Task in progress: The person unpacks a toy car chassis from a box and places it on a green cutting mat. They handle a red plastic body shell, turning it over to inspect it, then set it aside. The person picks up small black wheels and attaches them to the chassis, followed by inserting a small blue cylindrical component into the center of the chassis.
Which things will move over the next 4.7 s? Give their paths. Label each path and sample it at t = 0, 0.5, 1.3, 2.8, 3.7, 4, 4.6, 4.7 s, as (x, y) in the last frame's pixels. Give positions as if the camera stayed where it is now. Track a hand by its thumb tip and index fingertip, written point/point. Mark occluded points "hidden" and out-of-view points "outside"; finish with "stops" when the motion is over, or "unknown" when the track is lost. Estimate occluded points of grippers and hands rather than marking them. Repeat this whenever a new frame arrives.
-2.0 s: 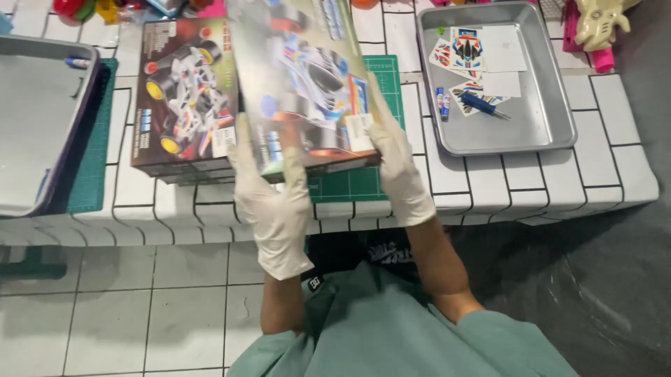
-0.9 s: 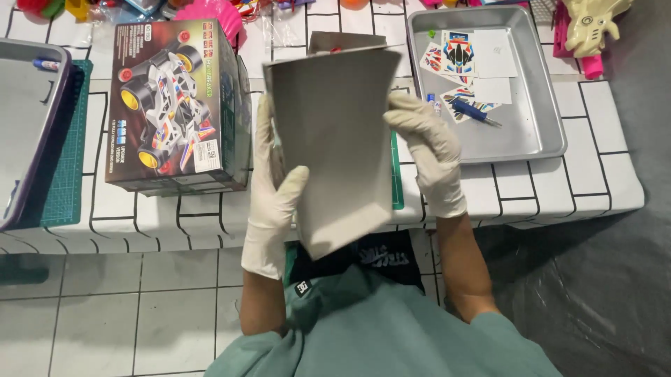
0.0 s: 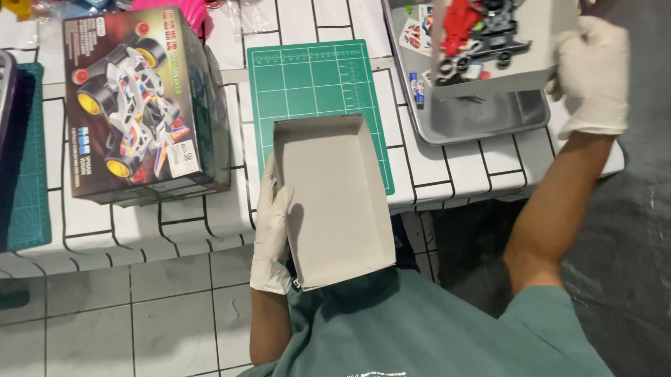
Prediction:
printed cardboard box lid: (333, 201) (336, 196) (336, 169) (314, 78) stops
gray cardboard box base: (501, 40) (469, 55) (493, 45) (302, 37) stops
black toy car chassis: (497, 27) hidden hidden (438, 56) (438, 56) (436, 52) (453, 55) (454, 55)
small red car body shell: (459, 25) hidden hidden (494, 46) stops
left hand: (290, 184)/(272, 155) (295, 180)/(277, 152) (291, 164)/(270, 143) (300, 152)/(288, 116) (335, 155)/(314, 123) stops
right hand: (563, 44)/(549, 40) (432, 93)/(459, 78) (571, 42)/(569, 24) (463, 100)/(469, 85) (481, 82)/(506, 88) (437, 72)/(463, 80) (501, 51)/(486, 82) (504, 48)/(491, 80)

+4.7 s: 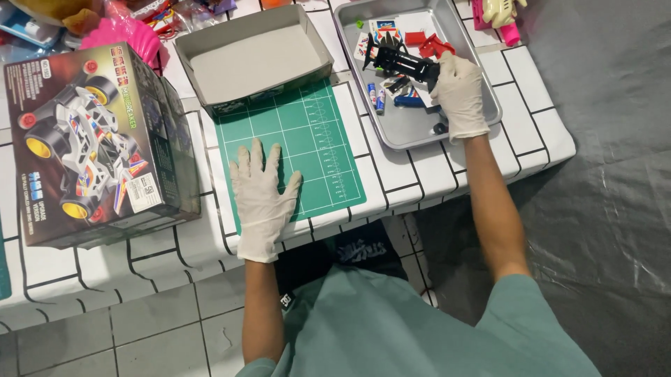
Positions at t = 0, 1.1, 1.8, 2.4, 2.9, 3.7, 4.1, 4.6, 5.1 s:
black toy car chassis: (403, 63) (317, 144) (285, 154) (286, 152) (281, 158) stops
colorful sticker sheet with white back: (425, 92) (425, 92) (428, 74) (409, 70) (410, 77) stops
left hand: (299, 173)/(277, 144) (302, 174)/(272, 143) (309, 187)/(268, 148) (305, 185)/(267, 153) (291, 191)/(267, 167) (234, 228)/(227, 216) (164, 245)/(178, 265) (79, 267)/(98, 264) outside
right hand: (447, 53)/(440, 83) (331, 99)/(329, 109) (434, 91)/(445, 72) (408, 83)/(412, 70) (463, 58)/(454, 63) (489, 68)/(480, 75) (481, 69)/(471, 74) (475, 74)/(466, 79) (471, 80)/(462, 85)

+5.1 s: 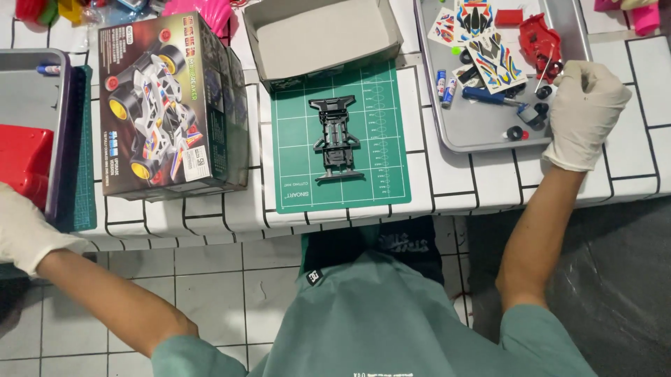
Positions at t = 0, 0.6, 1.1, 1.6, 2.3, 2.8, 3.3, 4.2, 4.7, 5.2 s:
large red plastic toy with handle: (21, 162) (16, 159) outside (111, 151) (362, 162) (363, 137) stops
red battery cover: hidden hidden hidden hidden (373, 169) (401, 144) (426, 116) (385, 142) (382, 149) (393, 144)
left hand: (1, 175)/outside (14, 165)/(21, 173) (19, 164)/(9, 169) unknown
right hand: (573, 68)/(558, 74) (570, 69)/(555, 75) (566, 70)/(553, 75) (569, 71)/(556, 74) (571, 54)/(557, 57) (390, 148)/(398, 128) (436, 108)/(447, 99) (396, 121)/(379, 110) (382, 125)/(370, 122) (391, 135)/(389, 120)

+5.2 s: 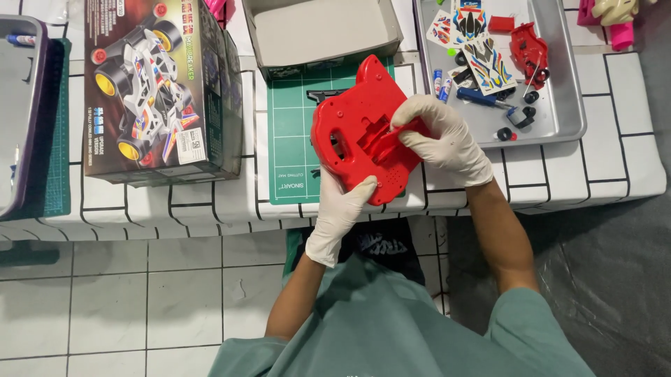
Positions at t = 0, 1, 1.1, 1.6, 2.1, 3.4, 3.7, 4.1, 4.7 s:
large red plastic toy with handle: (369, 132) (332, 137) (324, 135) (356, 143) (362, 144) (358, 148) (358, 151) (360, 146) (356, 146)
red battery cover: (394, 140) (403, 117) (403, 114) (401, 109) (367, 151) (364, 157) (365, 163) (365, 153) (366, 154)
left hand: (383, 177)/(348, 138) (355, 187)/(311, 143) (337, 175)/(301, 141) (338, 171)/(329, 143) (354, 165)/(340, 144) (351, 169)/(339, 146) (352, 174)/(339, 147) (355, 175)/(338, 142) (349, 169)/(337, 142)
right hand: (393, 132)/(392, 116) (403, 103)/(391, 94) (396, 115)/(387, 97) (397, 96)/(405, 74) (359, 139)/(361, 123) (355, 137)/(356, 131) (361, 143)/(363, 139) (363, 136)/(364, 134) (362, 133)/(359, 135)

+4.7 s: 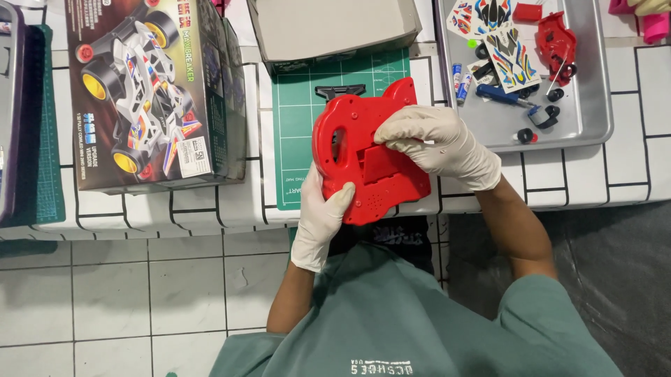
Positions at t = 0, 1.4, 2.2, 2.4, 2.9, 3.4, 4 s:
large red plastic toy with handle: (371, 153) (371, 161) (361, 152) (348, 151) (355, 148) (385, 100) outside
red battery cover: (382, 162) (388, 177) (377, 158) (362, 151) (370, 130) (385, 88) outside
left hand: (363, 179)/(350, 148) (365, 208)/(341, 171) (360, 185)/(339, 155) (335, 176)/(320, 149) (326, 159)/(319, 130) (296, 163)/(296, 142) (360, 170)/(313, 121)
right hand: (378, 139)/(375, 142) (393, 151)/(385, 151) (383, 154)/(372, 134) (396, 136)/(406, 94) (392, 128)/(393, 98) (427, 93)/(427, 73) outside

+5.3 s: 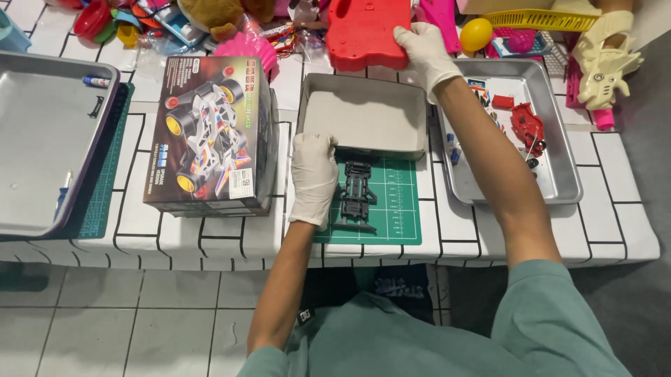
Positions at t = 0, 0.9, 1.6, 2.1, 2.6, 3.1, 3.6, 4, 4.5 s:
printed cardboard box lid: (367, 153) (370, 168) (372, 163) (370, 170) stops
gray cardboard box base: (364, 114) (369, 129) stops
black toy car chassis: (355, 196) (355, 196) (355, 196) (365, 222) (388, 202) (422, 188) (423, 181) (435, 182) (433, 188)
large red plastic toy with handle: (369, 25) (364, 54) (367, 70) stops
red battery cover: (370, 23) (365, 51) hidden hidden hidden (379, 58) stops
colorful sticker sheet with white back: (497, 119) (497, 119) (497, 119) (497, 119) (497, 119) (500, 137) (492, 122) (486, 111) (486, 111)
left hand: (324, 145)/(335, 144) (332, 161)/(340, 158) (343, 164)/(345, 152) (379, 257)/(355, 207) (378, 263)/(358, 213) (388, 249)/(366, 210) (387, 243)/(368, 209) stops
right hand: (396, 28)/(393, 29) (390, 63)/(404, 56) (410, 167)/(407, 159) (374, 258)/(374, 215) (426, 224)/(422, 209) (500, 151)/(522, 139) (546, 124)/(555, 135) (542, 141)/(536, 131) (538, 139)/(537, 138)

